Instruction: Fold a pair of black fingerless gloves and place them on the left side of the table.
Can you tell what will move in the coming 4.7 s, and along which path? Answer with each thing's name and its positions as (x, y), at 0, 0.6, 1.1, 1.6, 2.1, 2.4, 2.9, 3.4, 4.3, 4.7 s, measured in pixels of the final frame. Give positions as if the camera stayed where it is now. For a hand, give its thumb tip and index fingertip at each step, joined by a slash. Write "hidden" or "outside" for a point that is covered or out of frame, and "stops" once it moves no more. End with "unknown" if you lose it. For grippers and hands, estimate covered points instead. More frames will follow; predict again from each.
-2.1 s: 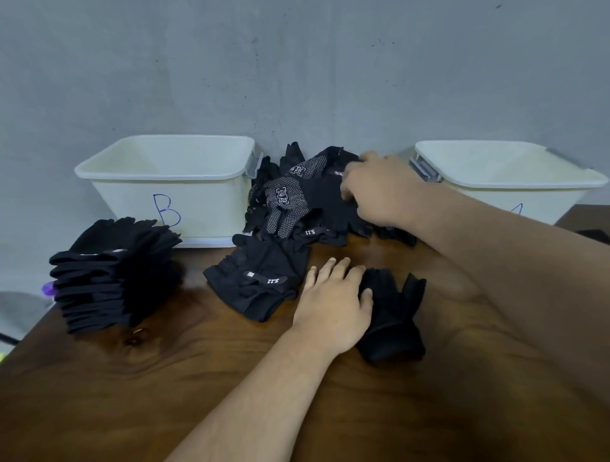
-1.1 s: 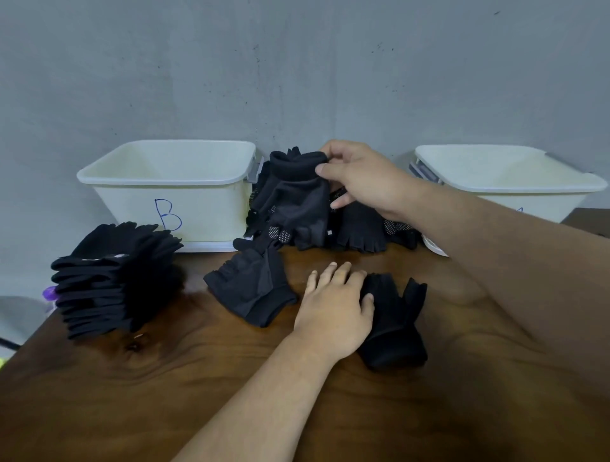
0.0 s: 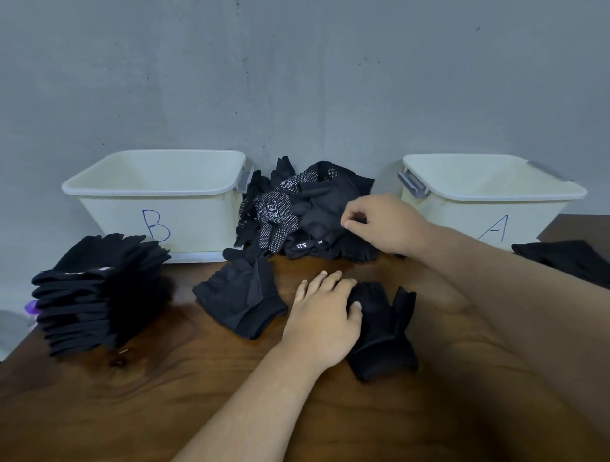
black fingerless glove: (324, 208) (324, 208) (324, 208) (339, 209) (349, 231) (316, 314) stops
black glove with white grip dots: (275, 218) (275, 218) (275, 218) (275, 218) (275, 218) (275, 218) (275, 218) (275, 218) (275, 218) (296, 217)
left hand: (356, 295)/(355, 272) (348, 287)/(351, 276) (349, 265)/(346, 246) (341, 239)/(343, 210) (316, 188)/(326, 192) (329, 218)/(334, 223) (344, 202)/(341, 207) (340, 198)/(345, 199) (355, 247)/(378, 239) (341, 240)/(320, 219)
right hand: (346, 221)/(344, 227) (384, 270)/(380, 272) (398, 267)/(380, 257) (399, 266)/(381, 255) (395, 268)/(380, 258) (393, 268)/(380, 259) (394, 267)/(380, 260) (403, 264)/(388, 256) (425, 271)/(413, 261) (417, 270)/(403, 263)

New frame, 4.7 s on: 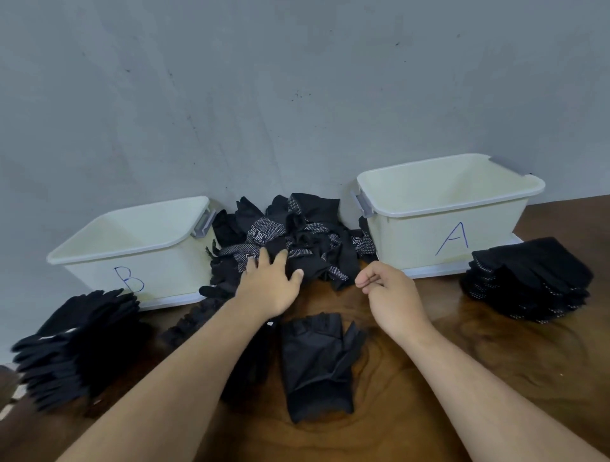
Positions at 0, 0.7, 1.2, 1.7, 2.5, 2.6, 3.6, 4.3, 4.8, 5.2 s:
black fingerless glove: hidden hidden hidden hidden hidden hidden (244, 227) (276, 215) (312, 218) (362, 231)
black fingerless glove: (248, 214) (248, 214) (258, 208) (260, 225) (305, 238) (317, 249) (325, 265) (325, 265) hidden hidden
black glove with white grip dots: (243, 256) (299, 269) stops
left hand: (301, 269)/(284, 249) (267, 237)/(273, 232) (262, 216)/(258, 206) (244, 221)/(247, 216) (316, 261)/(308, 246) (319, 264)/(316, 254) (240, 241)/(242, 219) (268, 188)/(264, 202) (287, 204)/(299, 204) (298, 253)/(308, 267)
right hand: (377, 290)/(358, 286) (375, 291)/(356, 287) (373, 289)/(357, 286) (368, 288)/(354, 288) (367, 289)/(350, 284) (367, 286)/(351, 286) (362, 283)/(352, 280) (351, 259)/(345, 257) (327, 259)/(321, 261) (367, 231)/(364, 221)

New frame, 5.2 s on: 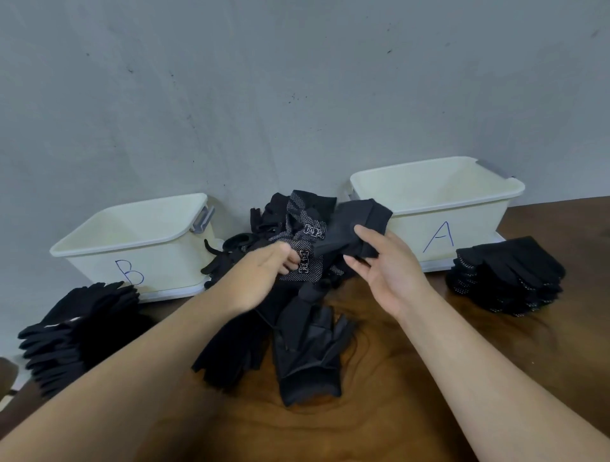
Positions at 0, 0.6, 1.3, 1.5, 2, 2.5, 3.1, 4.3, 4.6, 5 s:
black fingerless glove: (353, 229) (333, 247) (345, 247) (346, 247) (335, 263) (329, 304) (338, 334) (344, 329) stops
black fingerless glove: hidden (257, 246) (236, 269) stops
left hand: (291, 249)/(301, 263) (244, 254)/(257, 243) (348, 341)/(358, 310) (365, 347)/(382, 320) (306, 305)/(316, 319) (273, 296)/(285, 289) (320, 339)/(324, 342) (326, 352)/(316, 298) (328, 351)/(320, 299) (323, 333)/(340, 325)
right hand: (357, 229)/(355, 219) (342, 246)/(335, 228) (351, 227)/(352, 217) (355, 227)/(352, 216) (343, 250)/(338, 240) (334, 294)/(328, 282) (377, 339)/(361, 311) (350, 348)/(336, 335) (351, 351)/(338, 338) (363, 324)/(343, 319)

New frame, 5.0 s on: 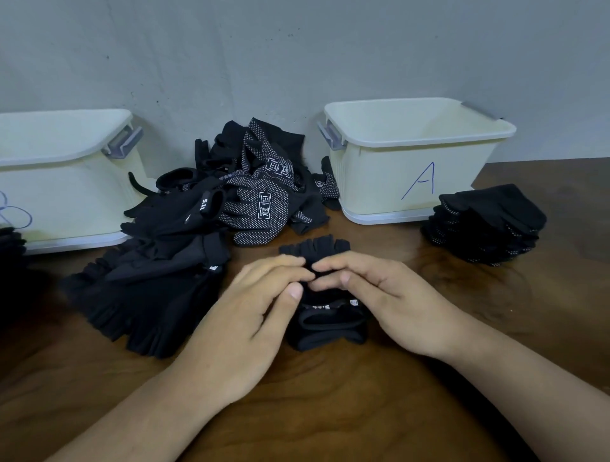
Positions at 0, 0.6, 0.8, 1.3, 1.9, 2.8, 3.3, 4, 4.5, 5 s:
black fingerless glove: (327, 329) (327, 329) (327, 329) (327, 329) (327, 329) (316, 277) (293, 261) outside outside outside
black fingerless glove: (322, 284) (321, 288) (321, 288) (322, 289) (324, 284) (315, 259) (291, 242) outside outside outside
left hand: (294, 284)/(315, 275) (318, 315)/(315, 316) (318, 313)/(343, 280) (317, 315)/(350, 291) (319, 320)/(346, 283) (305, 306)/(287, 230) (274, 292)/(253, 197) outside outside outside
right hand: (342, 273)/(317, 268) (335, 302)/(316, 265) (344, 280)/(327, 248) (337, 277)/(354, 278) (346, 268)/(343, 262) (341, 296)/(334, 223) (314, 283)/(315, 191) (49, 177)/(43, 122) outside outside

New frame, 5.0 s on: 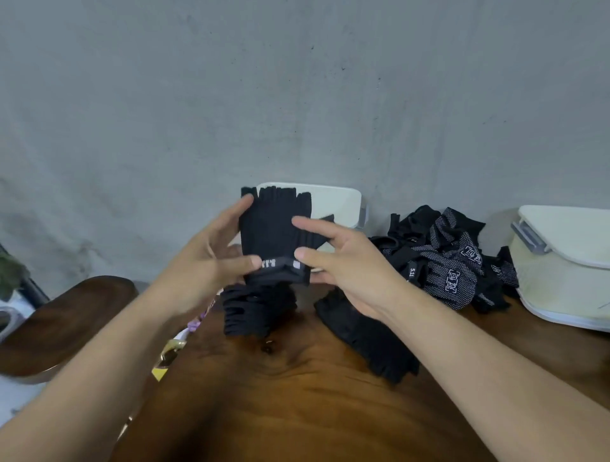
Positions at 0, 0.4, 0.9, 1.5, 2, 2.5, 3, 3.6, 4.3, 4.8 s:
black fingerless glove: (276, 243) (252, 258) (252, 264) (265, 264) stops
black fingerless glove: (276, 233) (252, 250) (252, 257) (265, 257) stops
black fingerless glove: (376, 345) (376, 345) (376, 345) (376, 345) (376, 345) (376, 345) (402, 343) (485, 366) (448, 345) (400, 301)
black fingerless glove: (400, 264) (400, 264) (400, 264) (400, 264) (400, 264) (400, 264) (427, 261) (569, 295) (550, 325) (550, 325)
black fingerless glove: (395, 308) (395, 308) (395, 308) (395, 308) (395, 308) (395, 308) (454, 332) (555, 373) (509, 369) (515, 372)
left hand: (259, 263)/(253, 202) (230, 261)/(240, 233) (230, 265)/(240, 252) (245, 246)/(255, 237) (363, 292)/(370, 285) (388, 314)/(390, 304) (416, 284)/(419, 284) (522, 336)/(531, 324) (459, 358)/(464, 340) (384, 306)/(396, 300)
right hand: (297, 252)/(293, 219) (269, 258)/(269, 243) (270, 263)/(268, 252) (306, 255)/(298, 240) (441, 301)/(422, 285) (445, 321)/(440, 291) (469, 291)/(461, 269) outside (521, 390)/(561, 332) (537, 383)/(570, 338)

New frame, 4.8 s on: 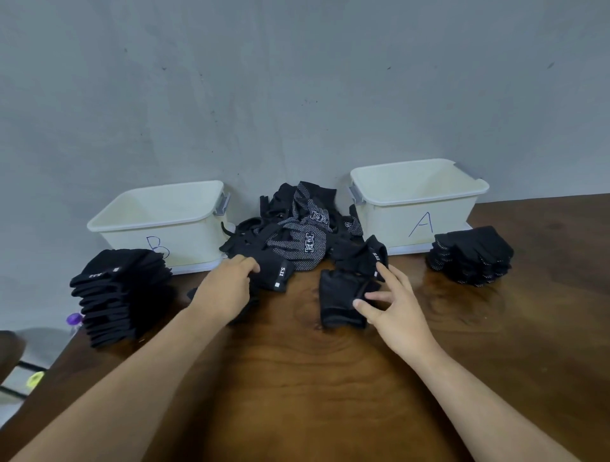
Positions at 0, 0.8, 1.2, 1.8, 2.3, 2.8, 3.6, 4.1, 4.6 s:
black fingerless glove: (265, 270) (261, 268) (261, 268) (261, 268) (261, 268) (261, 268) (251, 267) (254, 279) (254, 279)
black fingerless glove: (360, 257) (376, 271) (377, 269) (415, 266) (372, 260) (302, 234) hidden hidden (265, 259)
black fingerless glove: (343, 299) (335, 307) (332, 308) (331, 318) stops
black fingerless glove: hidden hidden hidden hidden (243, 231) (243, 231) (243, 231) (243, 231) (250, 211)
left hand: (244, 277)/(255, 269) (329, 302)/(324, 307) (346, 319)/(362, 300) (358, 321)/(360, 295) (283, 306)/(291, 301) (206, 282)/(211, 265) (228, 286)/(232, 283) (229, 273)/(239, 268) (235, 277)/(243, 276)
right hand: (355, 302)/(376, 262) (394, 301)/(392, 274) (382, 298)/(376, 281) (435, 261)/(423, 252) (385, 256)/(375, 250) (312, 231)/(306, 226) (275, 262)/(266, 258) (246, 271)/(246, 266) (259, 212)/(253, 201)

